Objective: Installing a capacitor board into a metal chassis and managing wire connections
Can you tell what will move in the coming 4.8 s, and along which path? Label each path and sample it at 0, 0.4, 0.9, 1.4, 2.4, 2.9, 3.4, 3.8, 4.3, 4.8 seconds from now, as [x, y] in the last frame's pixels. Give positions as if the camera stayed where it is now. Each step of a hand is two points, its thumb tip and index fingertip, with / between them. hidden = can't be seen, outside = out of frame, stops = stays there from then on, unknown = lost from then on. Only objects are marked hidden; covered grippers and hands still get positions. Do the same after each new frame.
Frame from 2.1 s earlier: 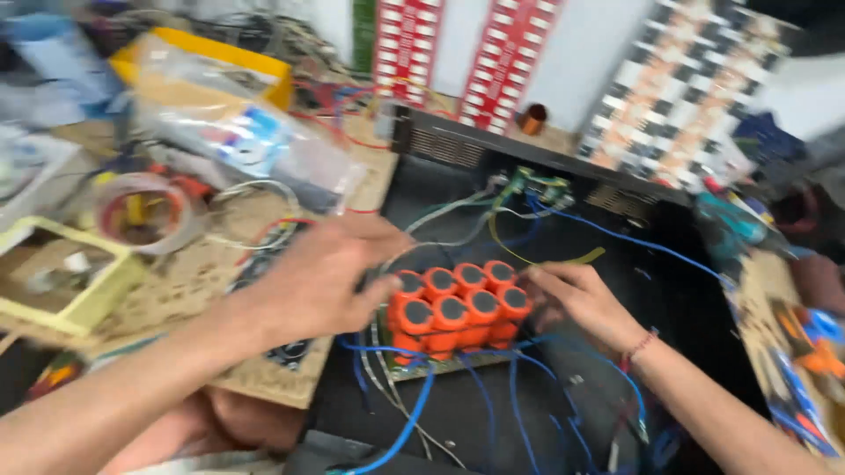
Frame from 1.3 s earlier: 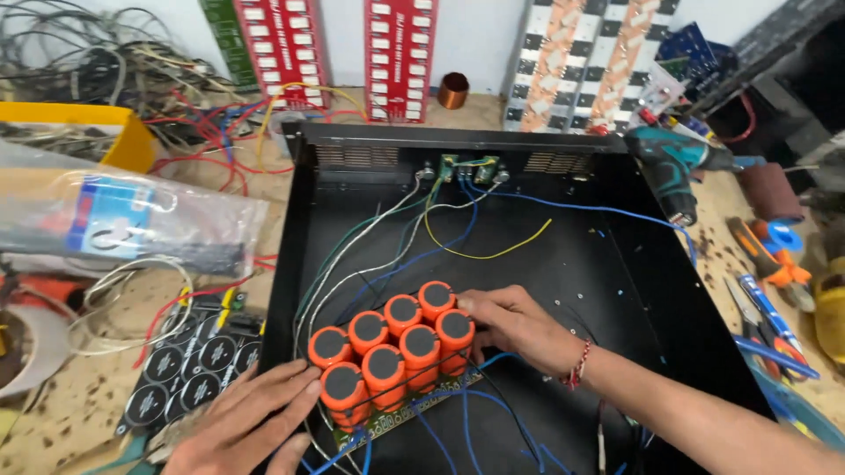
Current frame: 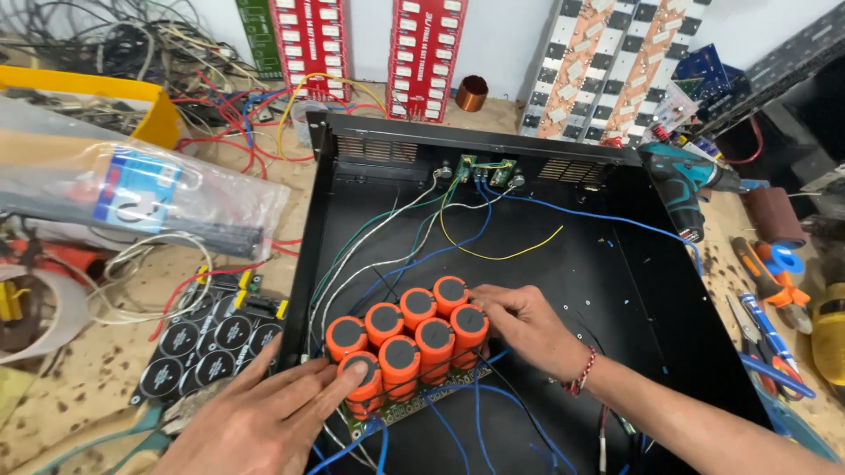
circuit board with eight orange capacitors: [408, 350] [411, 347] [399, 355] [408, 353] [401, 353] [375, 346] [393, 348] [413, 350] [397, 347] [397, 347]
blue-handled wire cutters: [775, 376] [775, 376] [775, 376] [775, 376] [775, 376] [775, 376] [775, 376] [761, 366] [616, 324] [521, 357]
left hand: [313, 417]/[353, 371] [307, 425]/[333, 370] [295, 411]/[329, 372] [303, 409]/[333, 372] [306, 429]/[330, 399] [292, 400]/[315, 364] unknown
right hand: [472, 303]/[450, 321] [477, 304]/[468, 333] [474, 304]/[464, 336] [474, 308]/[487, 344] [475, 306]/[449, 323] [485, 300]/[472, 320] [747, 375]/[770, 369] [758, 390]/[752, 333] [634, 327]/[637, 276] [537, 354]/[539, 305]

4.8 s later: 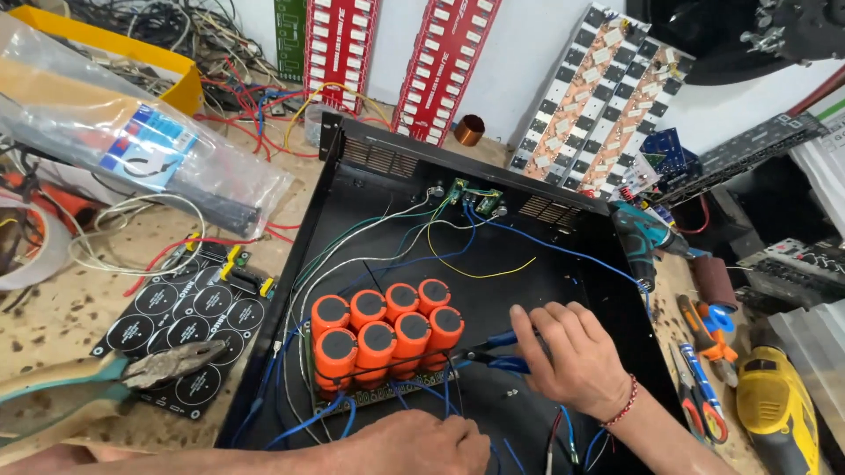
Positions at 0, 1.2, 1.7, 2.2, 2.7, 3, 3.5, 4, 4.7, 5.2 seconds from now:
blue-handled wire cutters: [499, 352] [473, 357] [467, 354] [444, 355] [476, 370] [484, 360] [330, 369] [339, 366] [359, 353] [372, 345]
left hand: [480, 472]/[460, 462] [472, 468]/[458, 465] [473, 464]/[465, 458] [473, 465]/[470, 461] [472, 455]/[475, 454] outside/[177, 399] [329, 417]/[338, 400] [348, 428]/[335, 421] [345, 438]/[329, 435] [333, 444]/[316, 440]
right hand: [511, 356]/[518, 312] [516, 360]/[503, 331] [511, 353]/[494, 329] [481, 313]/[508, 334] [522, 338]/[529, 341] [531, 345]/[492, 287] [396, 321]/[370, 291] [390, 331]/[359, 304] [337, 336]/[372, 354] [430, 308]/[431, 322]

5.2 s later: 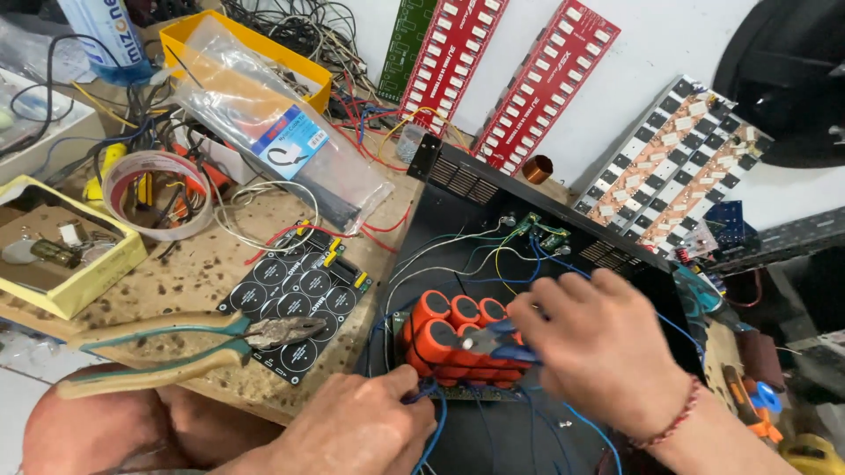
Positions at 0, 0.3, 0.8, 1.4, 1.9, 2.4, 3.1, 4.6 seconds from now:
circuit board with eight orange capacitors: [465, 343] [465, 343] [465, 343] [471, 349] [489, 350] [501, 354] [506, 358] [519, 441]
blue-handled wire cutters: [499, 343] [567, 329] [567, 342] [549, 323] [559, 330] [567, 338] [568, 341] outside
left hand: [420, 430]/[401, 424] [391, 399]/[390, 412] [291, 431]/[345, 386] [473, 325]/[467, 290] [376, 321]/[397, 329] [380, 365]/[387, 372] [383, 347]/[387, 351] [546, 408]/[568, 420]
right hand: [530, 322]/[532, 334] [605, 336]/[593, 308] [601, 345]/[591, 321] [529, 329]/[513, 322] [529, 371]/[534, 303] [548, 377]/[549, 310] [548, 385]/[546, 317] outside/[635, 452]

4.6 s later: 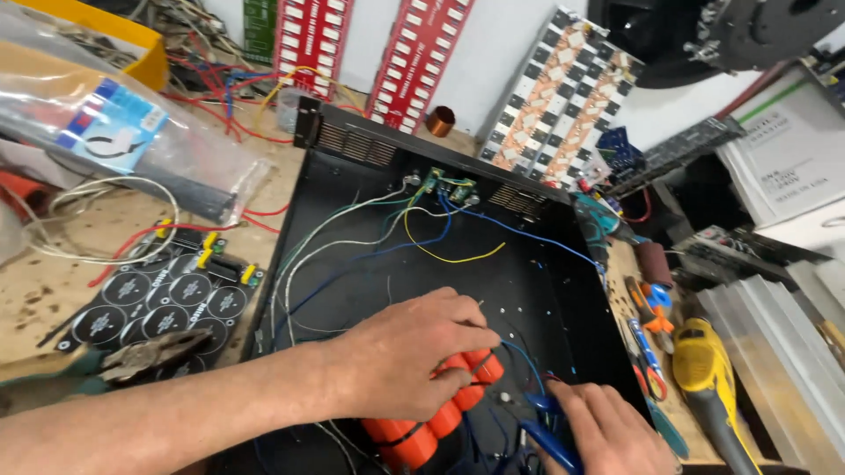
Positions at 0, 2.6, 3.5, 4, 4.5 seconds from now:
circuit board with eight orange capacitors: [433, 402] [470, 378] [522, 349] [524, 339] [504, 336]
blue-handled wire cutters: [548, 429] [638, 368] [652, 374] stops
left hand: [456, 363]/[479, 369] [300, 423]/[390, 369] [465, 386]/[476, 283] [475, 333]/[509, 293] [472, 312]/[492, 311]
right hand: [544, 433]/[550, 380] [647, 351]/[670, 342] [510, 388]/[484, 306] [513, 336]/[515, 257] [491, 323]/[486, 298]

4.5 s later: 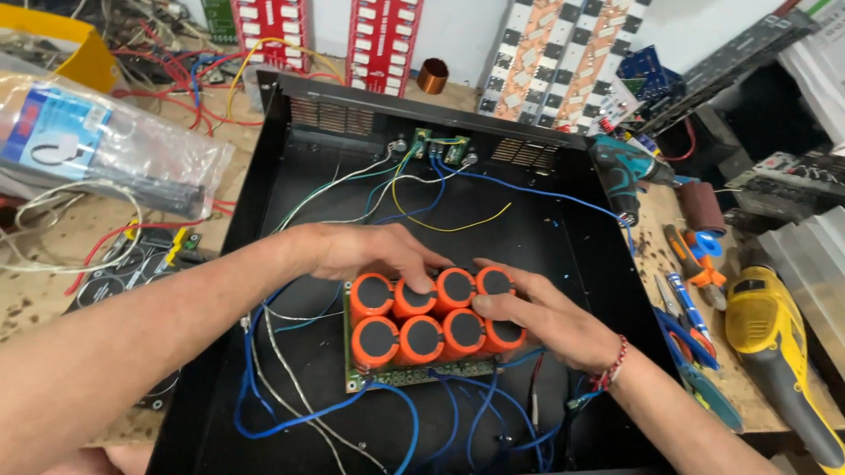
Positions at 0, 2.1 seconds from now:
circuit board with eight orange capacitors: [433, 321] [430, 266]
left hand: [425, 290]/[466, 284] [452, 335]/[429, 251]

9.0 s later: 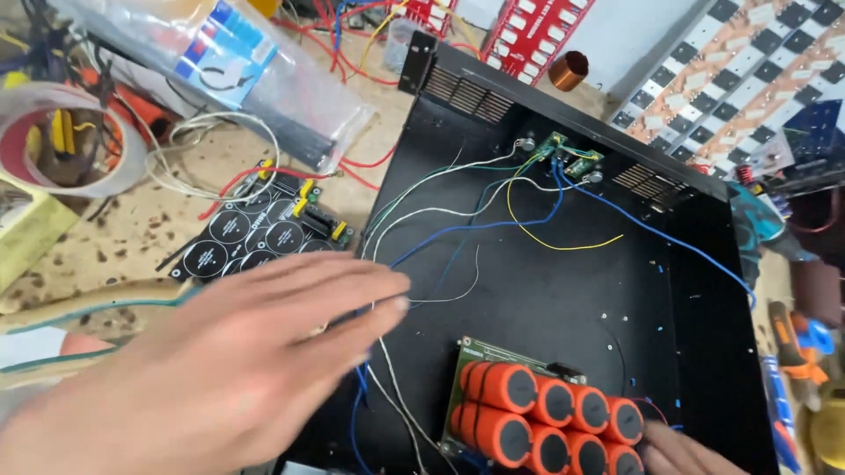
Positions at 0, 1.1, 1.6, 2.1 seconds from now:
circuit board with eight orange capacitors: [544, 416] [509, 418] [537, 421] [537, 421]
left hand: [332, 373]/[381, 331] [196, 329]/[218, 323] unknown
right hand: outside/[634, 426] [475, 397]/[467, 335] [836, 463]/outside outside/[763, 461]

